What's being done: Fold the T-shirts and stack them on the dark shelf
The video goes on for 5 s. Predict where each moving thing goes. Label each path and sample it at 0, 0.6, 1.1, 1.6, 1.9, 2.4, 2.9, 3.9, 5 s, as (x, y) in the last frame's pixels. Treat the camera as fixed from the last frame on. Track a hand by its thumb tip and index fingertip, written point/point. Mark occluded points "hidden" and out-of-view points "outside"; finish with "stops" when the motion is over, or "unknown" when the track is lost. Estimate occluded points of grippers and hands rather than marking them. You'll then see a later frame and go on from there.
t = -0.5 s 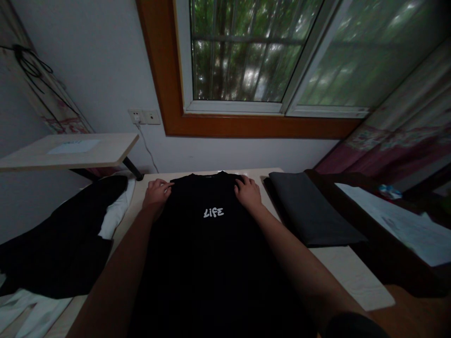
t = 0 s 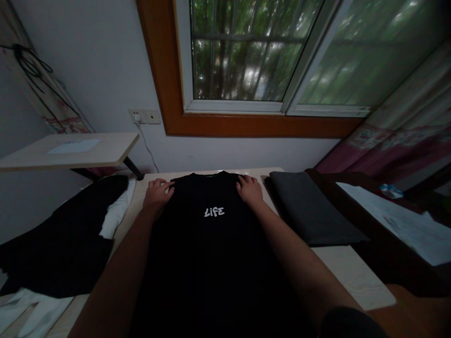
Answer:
black sleeveless T-shirt with white logo: (211, 255) (211, 255) (211, 253) (210, 251) (205, 242) (204, 235) (203, 235) (204, 233) (206, 237)
left hand: (173, 189)/(174, 183) (173, 189)/(173, 181) (173, 203)/(171, 190) (166, 208)/(169, 197) (160, 202)/(163, 193) (161, 195)/(162, 186) (157, 205)/(155, 195) (183, 198)/(186, 189) (188, 233)/(193, 217)
right hand: (238, 183)/(240, 176) (243, 195)/(243, 185) (255, 202)/(250, 194) (256, 201)/(249, 193) (248, 194)/(243, 187) (244, 188)/(239, 181) (241, 191)/(240, 185) (212, 193)/(208, 185) (220, 232)/(212, 219)

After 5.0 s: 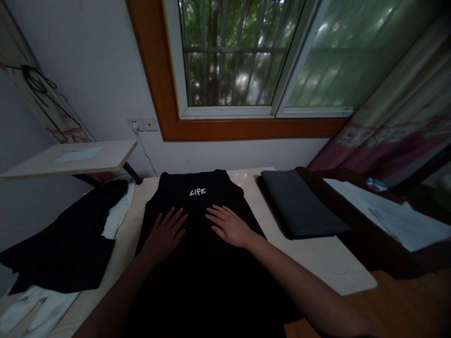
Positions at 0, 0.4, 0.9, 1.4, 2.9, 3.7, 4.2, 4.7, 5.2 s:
left hand: (184, 231)/(189, 216) (182, 240)/(189, 224) (180, 246)/(188, 228) (176, 243)/(182, 226) (171, 238)/(174, 221) (171, 238)/(173, 222) (169, 231)/(171, 217) (170, 219)/(173, 206) (167, 227)/(164, 215)
right hand: (213, 228)/(206, 217) (218, 238)/(208, 227) (220, 243)/(208, 232) (234, 220)/(231, 208) (194, 230)/(198, 211) (243, 220)/(241, 208) (238, 216)/(239, 203) (235, 209)/(236, 197) (236, 210)/(237, 199)

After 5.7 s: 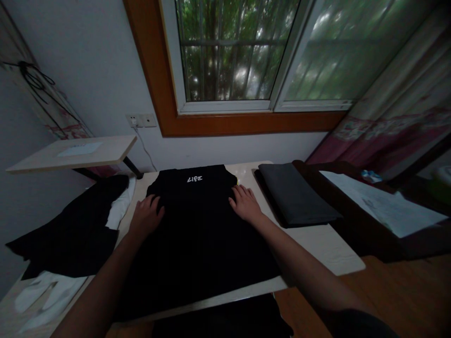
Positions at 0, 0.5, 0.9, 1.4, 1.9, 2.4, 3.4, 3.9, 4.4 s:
left hand: (163, 207)/(159, 197) (158, 217)/(160, 206) (153, 236)/(157, 225) (152, 238)/(156, 230) (154, 237)/(160, 225) (154, 226)/(159, 216) (209, 256)/(210, 258) stops
right hand: (231, 198)/(233, 189) (237, 199)/(235, 190) (251, 205)/(246, 196) (259, 215)/(252, 209) (243, 212)/(239, 204) (239, 207)/(235, 198) (235, 215)/(230, 215) (238, 231)/(233, 228) (253, 227)/(251, 228)

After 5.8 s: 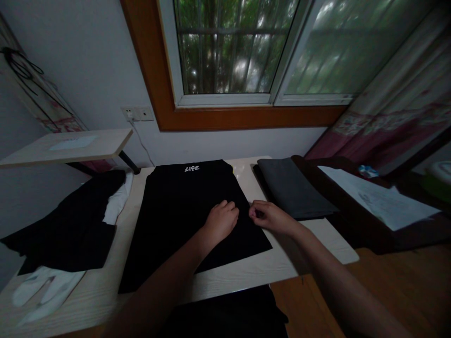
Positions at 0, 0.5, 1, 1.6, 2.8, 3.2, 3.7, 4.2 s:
left hand: (236, 218)/(236, 219) (243, 218)/(243, 218) (243, 217)/(243, 218) (244, 217)/(245, 219) (249, 218)/(250, 220) (250, 217)/(252, 219) (251, 216)/(253, 218) (248, 219)/(252, 212)
right hand: (257, 218)/(253, 219) (256, 218)/(252, 218) (258, 212)/(257, 214) (260, 227)/(255, 217) (264, 227)/(260, 225) (257, 223)/(256, 223) (259, 225)/(250, 223) (265, 230)/(267, 233)

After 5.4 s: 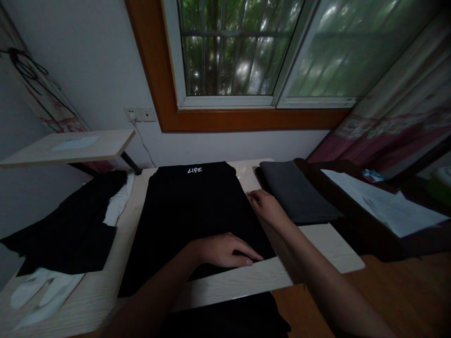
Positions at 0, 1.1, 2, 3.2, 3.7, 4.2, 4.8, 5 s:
left hand: (251, 265)/(267, 263) (173, 209)/(171, 197) (155, 218)/(157, 205) (172, 223)/(177, 214) (200, 211)/(200, 197) (159, 208)/(160, 197) (148, 209)/(152, 201) (145, 209)/(148, 201)
right hand: (253, 198)/(247, 196) (226, 190)/(228, 181) (232, 198)/(231, 187) (234, 200)/(232, 190) (235, 199)/(233, 189) (235, 199)/(233, 189) (241, 195)/(238, 188) (244, 194)/(241, 187)

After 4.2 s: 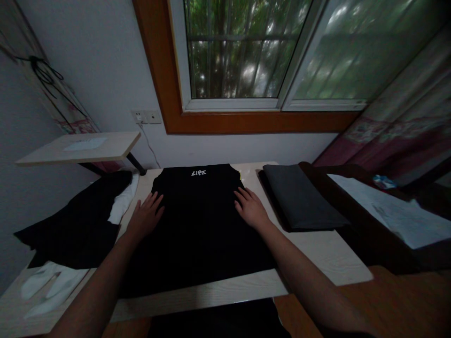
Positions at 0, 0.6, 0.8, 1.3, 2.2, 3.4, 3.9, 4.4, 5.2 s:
black sleeveless T-shirt with white logo: (200, 209) (200, 209) (199, 209) (199, 210) (197, 215) (197, 216) (197, 216) (197, 217) (198, 224)
left hand: (162, 209)/(163, 197) (150, 209)/(155, 201) (148, 209)/(151, 201) (148, 211)/(150, 201) (142, 218)/(148, 209) (146, 215)/(140, 227) (145, 210)/(145, 210) (145, 213)/(143, 214) (144, 218)/(139, 219)
right hand: (236, 202)/(235, 192) (242, 199)/(240, 191) (246, 197)/(244, 190) (248, 197)/(246, 191) (248, 204)/(243, 193) (244, 197)/(246, 204) (246, 198)/(246, 199) (246, 200)/(248, 201) (245, 193)/(241, 190)

